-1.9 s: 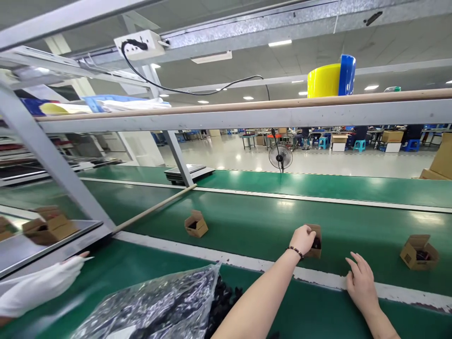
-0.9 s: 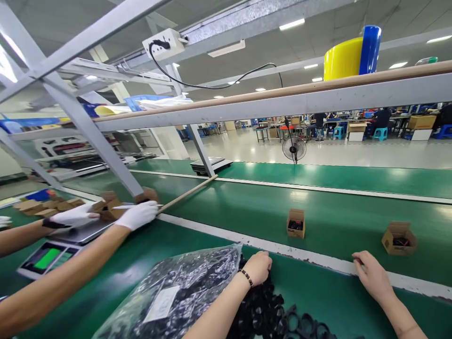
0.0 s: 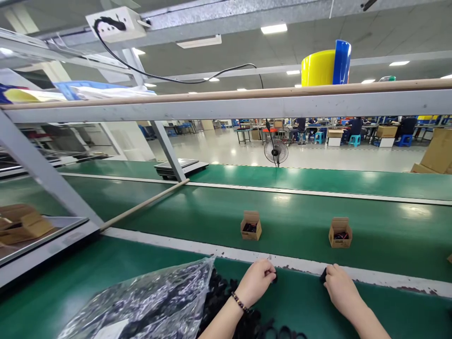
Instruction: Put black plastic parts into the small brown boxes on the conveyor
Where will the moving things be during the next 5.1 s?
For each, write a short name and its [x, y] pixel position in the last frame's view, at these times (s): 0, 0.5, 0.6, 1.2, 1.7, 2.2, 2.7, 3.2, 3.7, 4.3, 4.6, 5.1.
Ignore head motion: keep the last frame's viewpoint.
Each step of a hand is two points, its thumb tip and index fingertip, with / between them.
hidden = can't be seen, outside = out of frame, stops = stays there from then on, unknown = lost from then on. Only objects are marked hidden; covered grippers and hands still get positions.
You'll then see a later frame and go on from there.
black plastic ring: [323, 276] [321, 231] [317, 232] [301, 230] hidden hidden hidden hidden hidden hidden hidden hidden
small black plastic clip: [274, 278] [274, 281] [272, 282] [275, 279] [290, 231] hidden hidden hidden hidden hidden hidden hidden
black plastic ring: hidden hidden hidden hidden hidden hidden hidden hidden [327, 239] [305, 238] hidden hidden
small black plastic clip: hidden hidden hidden hidden hidden hidden hidden [258, 292] [259, 287] [286, 259] [300, 235] hidden
left hand: [271, 275]/[273, 280] [270, 279]/[272, 283] [269, 280]/[270, 284] [273, 279]/[274, 282] [286, 231]/[289, 230] [261, 261]/[257, 268] [250, 305]/[258, 296] [252, 294]/[257, 293] [252, 286]/[256, 290] [283, 257]/[285, 261] [295, 234]/[298, 236] [272, 259]/[273, 266]
right hand: [329, 280]/[328, 287] [327, 233]/[322, 235] [323, 235]/[319, 238] [308, 241]/[300, 235] [326, 265]/[320, 258] [328, 266]/[323, 262] [318, 284]/[317, 287] unknown

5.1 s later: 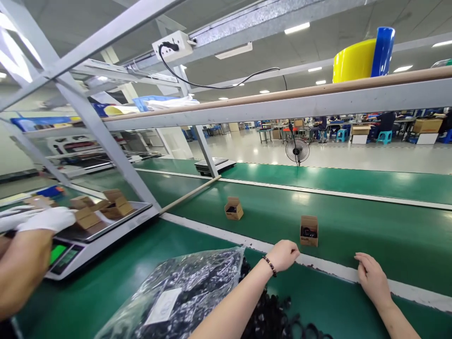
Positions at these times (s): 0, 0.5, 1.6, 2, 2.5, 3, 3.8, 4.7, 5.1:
black plastic ring: hidden hidden [352, 294] [352, 290] [397, 241] [372, 240] hidden hidden hidden
small black plastic clip: hidden hidden [299, 284] [298, 284] [297, 283] [299, 284] [347, 233] hidden hidden
left hand: [297, 253]/[298, 260] [274, 296]/[277, 302] [292, 284]/[297, 288] [292, 282]/[294, 285] [292, 284]/[294, 286] [293, 284]/[295, 287] [345, 229]/[347, 228] [276, 317]/[282, 310] [280, 298]/[285, 303]
right hand: [361, 265]/[355, 259] [362, 266]/[355, 262] [363, 291]/[354, 294] [367, 298]/[357, 300] [407, 248]/[398, 246] [383, 256]/[368, 243] [387, 268]/[379, 258] [387, 274]/[379, 267] [375, 277]/[369, 277]

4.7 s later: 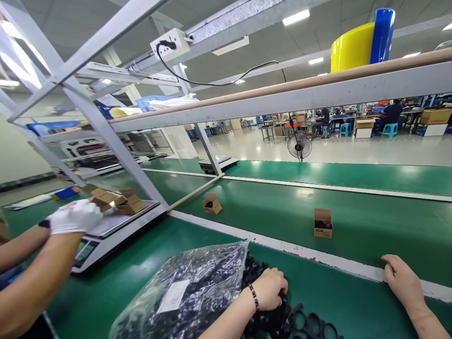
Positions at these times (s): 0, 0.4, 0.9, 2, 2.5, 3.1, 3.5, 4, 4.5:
black plastic ring: hidden hidden [360, 314] [388, 235] [359, 233] hidden hidden hidden hidden
small black plastic clip: hidden [288, 287] [307, 271] [308, 269] [308, 270] [340, 230] hidden hidden hidden
left hand: [280, 305]/[285, 299] [283, 288]/[288, 293] [306, 272]/[307, 269] [310, 270]/[306, 269] [311, 270]/[307, 271] [336, 230]/[338, 228] [311, 237]/[314, 236] [269, 283]/[268, 281] [278, 311]/[278, 289]
right hand: [389, 266]/[382, 259] [377, 268]/[371, 268] [372, 311]/[362, 312] [401, 242]/[388, 235] [365, 235]/[360, 239] [377, 260]/[370, 254] [376, 261]/[370, 257] [375, 264]/[370, 260] [375, 265]/[369, 261]

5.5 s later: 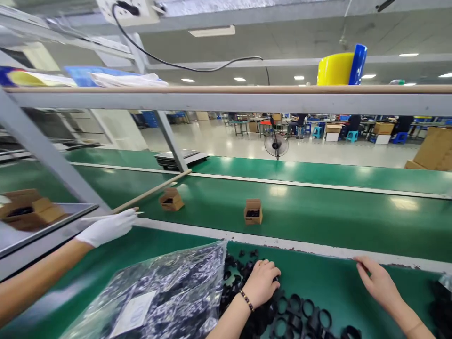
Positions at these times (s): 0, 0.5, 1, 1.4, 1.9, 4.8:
black plastic ring: hidden hidden hidden [327, 293] [328, 256] [327, 244]
left hand: [277, 287]/[281, 279] [288, 277]/[288, 281] [294, 271]/[296, 275] [292, 272]/[294, 275] [289, 268]/[294, 271] unknown

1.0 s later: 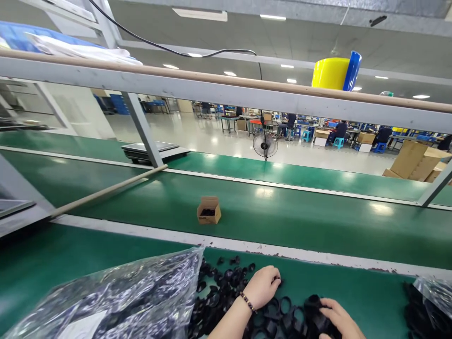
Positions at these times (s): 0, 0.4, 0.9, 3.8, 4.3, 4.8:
black plastic ring: hidden [310, 304] [312, 263] [312, 250] [342, 232] [329, 232]

